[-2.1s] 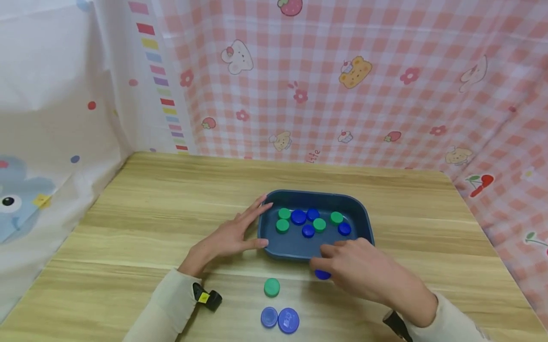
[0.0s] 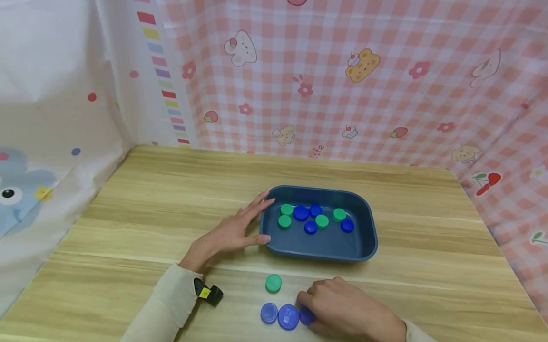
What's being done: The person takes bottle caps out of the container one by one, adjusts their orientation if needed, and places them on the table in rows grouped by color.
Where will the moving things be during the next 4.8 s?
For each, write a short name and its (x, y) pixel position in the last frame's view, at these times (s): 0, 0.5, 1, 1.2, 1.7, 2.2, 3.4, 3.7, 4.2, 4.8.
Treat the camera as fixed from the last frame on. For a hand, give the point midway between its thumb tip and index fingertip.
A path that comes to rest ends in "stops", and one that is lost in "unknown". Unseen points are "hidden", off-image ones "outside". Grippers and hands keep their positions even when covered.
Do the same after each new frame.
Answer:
right hand: (301, 312) (304, 310) (303, 312) (303, 314) (305, 295) (306, 268) (318, 227) (319, 226) (319, 225) (322, 228)

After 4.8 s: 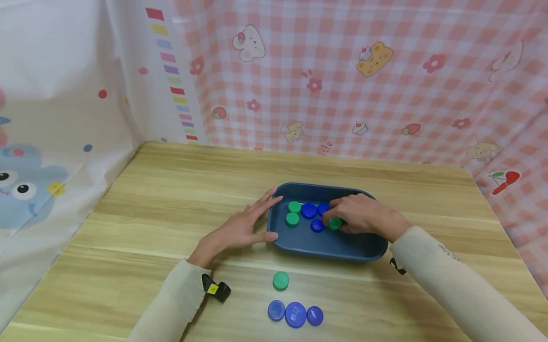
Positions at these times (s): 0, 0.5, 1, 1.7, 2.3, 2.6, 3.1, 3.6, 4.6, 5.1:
green bottle cap: (335, 223) (336, 223) (332, 230) (320, 258) (312, 276) (308, 284) (303, 288) stops
right hand: (330, 226) (330, 226) (326, 234) (313, 258) (306, 274) (302, 281) (301, 284) (298, 282) (298, 281) (308, 270)

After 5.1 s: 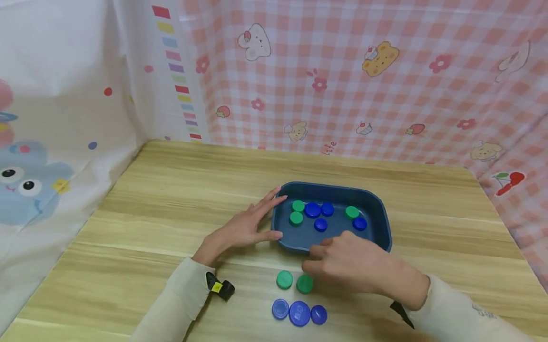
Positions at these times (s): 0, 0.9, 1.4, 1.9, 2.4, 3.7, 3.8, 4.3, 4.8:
blue bottle cap: (321, 224) (321, 224) (321, 224) (321, 225) (321, 225) (324, 225) (325, 225) (328, 224) (335, 226)
right hand: (312, 269) (325, 234) (324, 228) (318, 229) (317, 228) (318, 228) (319, 227) (322, 228) (329, 229)

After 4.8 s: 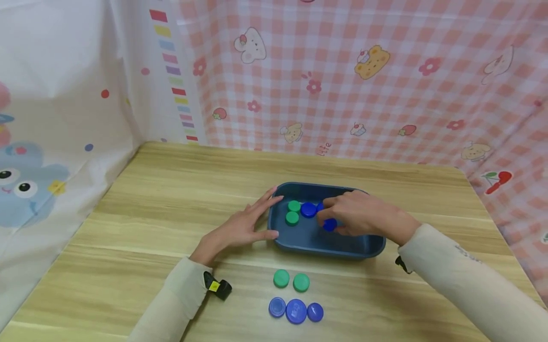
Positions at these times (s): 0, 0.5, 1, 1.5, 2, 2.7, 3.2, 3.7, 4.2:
blue bottle cap: (330, 224) (332, 225) (339, 237) (342, 263) (342, 286) (336, 309) (334, 311) stops
right hand: (325, 227) (327, 228) (334, 239) (336, 263) (336, 285) (327, 306) (325, 308) stops

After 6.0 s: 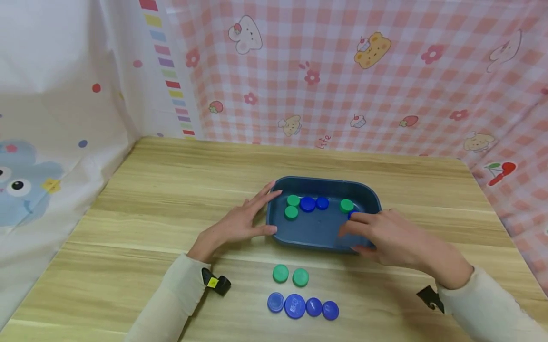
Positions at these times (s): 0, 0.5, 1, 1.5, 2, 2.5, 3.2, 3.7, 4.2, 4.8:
blue bottle cap: (353, 215) (353, 215) (353, 215) (353, 218) (350, 221) (340, 223) (338, 224) (338, 222) (345, 227) (355, 242)
right hand: (343, 244) (343, 224) (350, 215) (348, 216) (343, 223) (329, 224) (331, 226) (332, 224) (339, 228) (348, 247)

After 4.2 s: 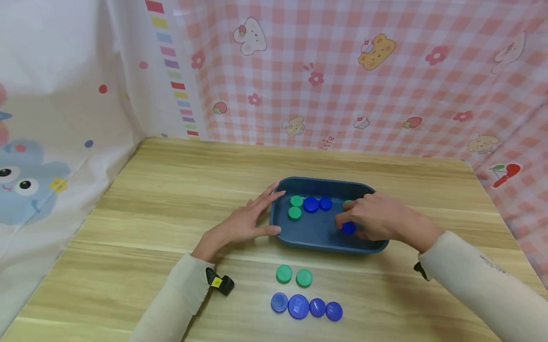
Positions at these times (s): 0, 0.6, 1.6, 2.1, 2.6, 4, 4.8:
blue bottle cap: (348, 228) (359, 242) (357, 306) (354, 312) stops
right hand: (342, 229) (351, 247) (348, 305) (344, 308) (340, 307) (346, 247) (346, 210)

